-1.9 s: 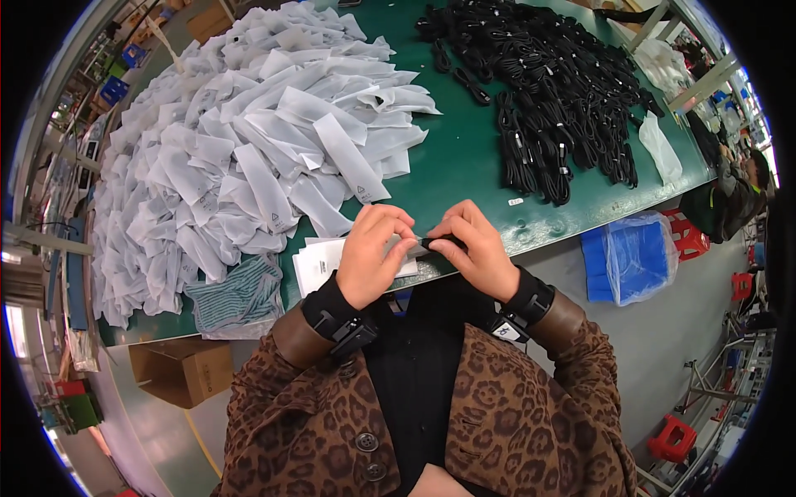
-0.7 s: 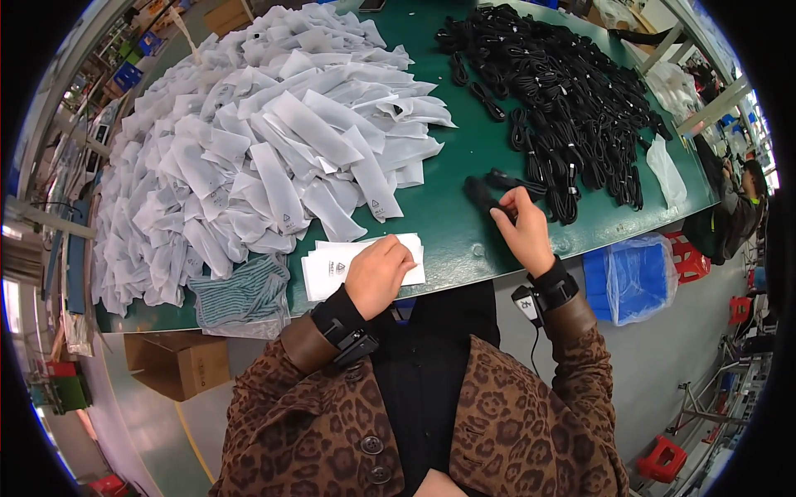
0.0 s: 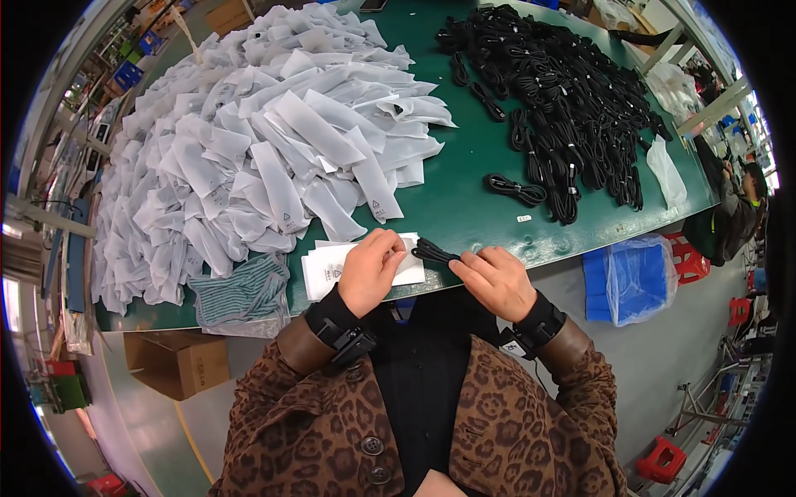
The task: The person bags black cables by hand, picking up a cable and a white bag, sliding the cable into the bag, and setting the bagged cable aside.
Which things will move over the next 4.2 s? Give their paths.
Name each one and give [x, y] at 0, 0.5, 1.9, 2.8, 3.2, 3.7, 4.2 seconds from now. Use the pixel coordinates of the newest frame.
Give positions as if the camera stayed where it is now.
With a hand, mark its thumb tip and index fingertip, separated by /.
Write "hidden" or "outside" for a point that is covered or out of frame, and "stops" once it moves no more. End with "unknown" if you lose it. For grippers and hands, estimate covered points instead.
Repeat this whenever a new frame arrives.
coiled black cable: [448, 256] [449, 265] [455, 171] hidden hidden hidden hidden
translucent white bag: [364, 262] [374, 250] [420, 201] [321, 131] stops
coiled black cable: [515, 189] [515, 189] hidden [476, 206] [449, 244] [445, 255] [445, 262]
left hand: [399, 255]/[399, 252] [412, 265]/[414, 260] [409, 136]/[434, 143] [385, 238]/[381, 223] [408, 262]/[404, 255] [401, 258]/[396, 255] [408, 269]/[412, 265]
right hand: [469, 273]/[459, 263] [454, 266]/[451, 252] [449, 185]/[456, 172] [475, 218]/[474, 192] [457, 257]/[450, 226] [464, 268]/[447, 243] [456, 264]/[443, 246]

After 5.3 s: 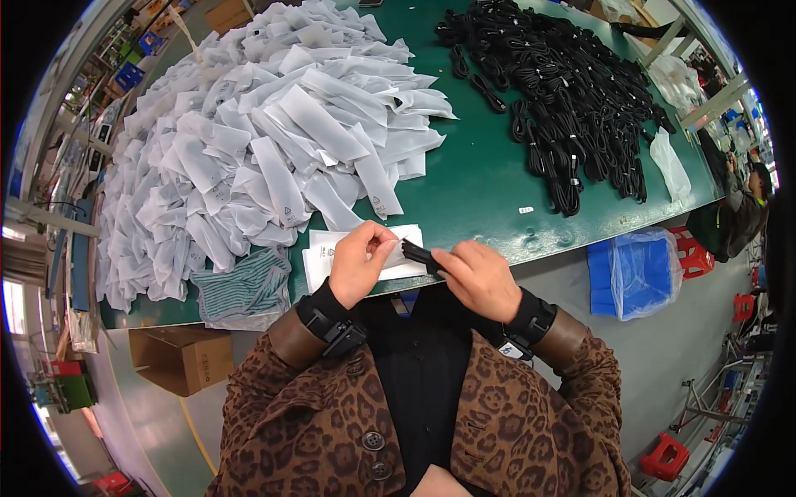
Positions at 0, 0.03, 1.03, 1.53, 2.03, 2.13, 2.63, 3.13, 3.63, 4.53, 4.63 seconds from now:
translucent white bag: [364, 250] [365, 249] [385, 140] [333, 79] [349, 92] stops
coiled black cable: hidden hidden hidden [520, 156] [487, 155] [488, 154] [466, 178] [441, 249] [487, 239] [452, 226] [446, 237]
left hand: [392, 245]/[387, 244] [393, 245]/[388, 245] [365, 114]/[372, 120] [297, 64]/[301, 61] [409, 263]/[404, 252] [412, 262]/[406, 252] [407, 250]/[402, 248] [401, 246]/[396, 245] [400, 246]/[396, 244] stops
right hand: [447, 270]/[444, 247] [447, 271]/[441, 251] [477, 185]/[481, 159] [531, 179]/[547, 149] [490, 176]/[499, 154] [483, 179]/[491, 164] [476, 193]/[484, 184] [462, 261]/[464, 247] [473, 252]/[479, 232] [464, 250]/[457, 221] [464, 256]/[453, 228]

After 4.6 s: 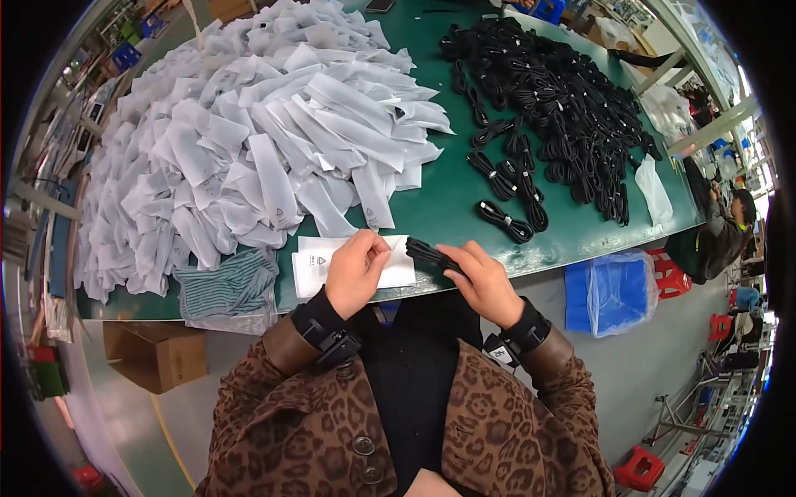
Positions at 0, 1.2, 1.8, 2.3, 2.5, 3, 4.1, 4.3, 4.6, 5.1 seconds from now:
coiled black cable: [434, 256] [438, 238] hidden hidden hidden hidden hidden hidden hidden hidden
translucent white bag: [356, 261] [390, 245] [356, 141] [356, 141] [356, 141] [356, 141] hidden hidden hidden hidden
coiled black cable: [504, 221] [504, 221] [500, 227] [449, 255] [438, 266] [432, 272] hidden hidden hidden hidden
coiled black cable: [491, 175] [491, 175] [491, 175] [491, 175] [491, 175] [491, 175] [488, 197] [489, 198] [486, 204] hidden
left hand: [385, 259]/[381, 255] [414, 238]/[409, 233] [340, 201]/[339, 186] [397, 269]/[392, 264] [391, 266]/[387, 262] [402, 269]/[402, 264] [250, 249]/[238, 238] [239, 310]/[228, 304] [244, 301]/[234, 295] [271, 248]/[265, 192]
right hand: [450, 275]/[442, 248] [433, 252]/[444, 223] [503, 236]/[500, 219] [447, 268]/[443, 238] [443, 274]/[434, 247] [435, 275]/[427, 256] [494, 220]/[498, 203] [494, 217]/[499, 200] [492, 223]/[497, 202] [419, 222]/[385, 171]

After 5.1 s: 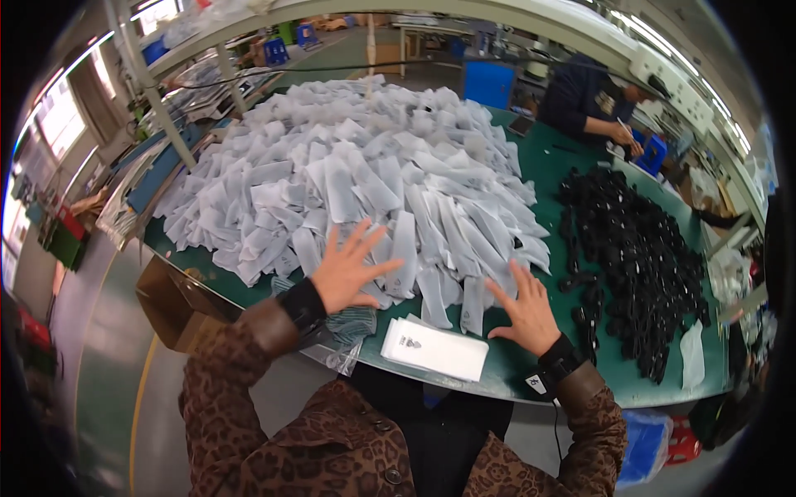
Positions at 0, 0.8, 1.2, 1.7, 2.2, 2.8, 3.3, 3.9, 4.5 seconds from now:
pile of white bagged cables: [358, 196] [355, 198] [371, 187] [374, 189] [377, 201] [368, 198] [357, 199] [377, 202] [386, 202]
left hand: [374, 301]/[393, 256] [345, 262]/[380, 235] [324, 251]/[357, 221] [331, 346]/[342, 322] [346, 331]/[350, 313] [301, 298]/[316, 277] [300, 271]/[321, 255] [330, 278]/[341, 241] [342, 359]/[360, 330]
right hand: [499, 333]/[492, 282] [432, 257]/[413, 248] [399, 244]/[385, 234] [404, 239]/[395, 223] [406, 277]/[391, 257] [393, 291]/[371, 263] [395, 275]/[374, 247] [463, 336]/[456, 305] [446, 370]/[464, 339]

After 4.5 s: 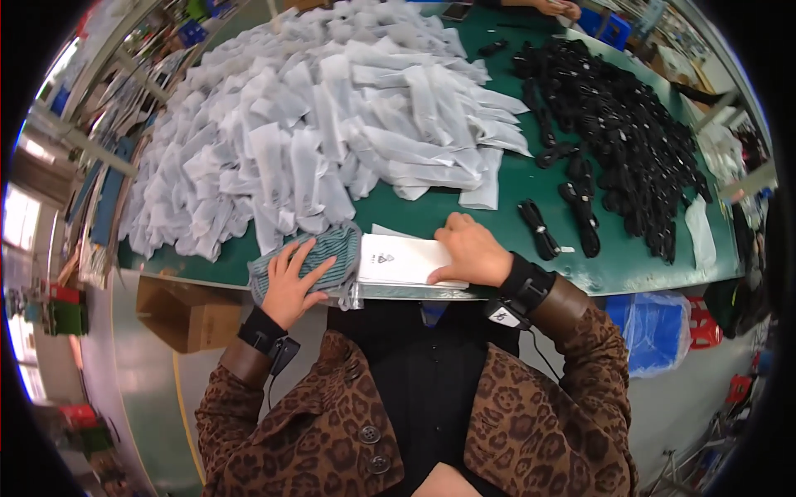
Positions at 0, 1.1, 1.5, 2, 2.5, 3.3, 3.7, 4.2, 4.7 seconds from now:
striped green cloth on clear plastic: [308, 266] [323, 256] [314, 264] [329, 265] stops
stack of flat white bags: [410, 261] [456, 250] stops
coiled black cable: [539, 230] [534, 228] [529, 236] [539, 236] [559, 250] [528, 269] [520, 259] hidden hidden
translucent white bag: hidden [457, 249] [457, 249] [456, 244] [452, 244] [461, 223] [467, 239] [386, 96] hidden
coiled black cable: hidden [587, 228] [587, 228] [587, 228] [587, 228] [587, 228] [587, 228] [585, 224] [558, 233]
left hand: [323, 298]/[330, 261] [324, 278]/[321, 270] [316, 273]/[313, 267] [491, 257]/[494, 245] [489, 253]/[485, 248] [488, 247]/[486, 242] [496, 244]/[494, 237] [376, 103]/[382, 96] [494, 263]/[492, 256]
right hand: [432, 278]/[443, 239] [532, 244]/[540, 225] [531, 246]/[537, 239] [537, 244]/[542, 238] [546, 251]/[556, 238] [528, 275]/[534, 266] [520, 272]/[522, 249] [578, 230]/[588, 212] [554, 245]/[561, 225]

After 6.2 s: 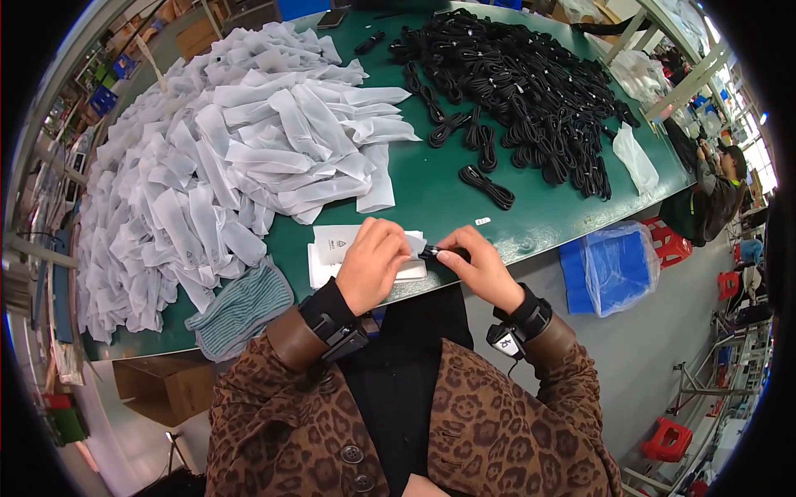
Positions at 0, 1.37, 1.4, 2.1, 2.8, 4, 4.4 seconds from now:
translucent white bag: [364, 244] [191, 148] [219, 187] [219, 187] [219, 187] [219, 187] hidden
coiled black cable: [486, 186] [480, 186] [478, 186] [452, 243] [441, 254] hidden hidden
translucent white bag: hidden [369, 257] [369, 257] [371, 255] [370, 253] [386, 230] hidden
left hand: [403, 258]/[402, 253] [154, 144]/[156, 140] [173, 148]/[175, 141] [407, 257]/[401, 251] [398, 252]/[395, 247] [371, 202]/[369, 202] [248, 137]/[227, 102]
right hand: [437, 259]/[438, 245] [495, 210]/[493, 187] [491, 208]/[489, 185] [459, 254]/[458, 232] [457, 266]/[447, 241] [424, 223]/[421, 200] [429, 134]/[425, 131]

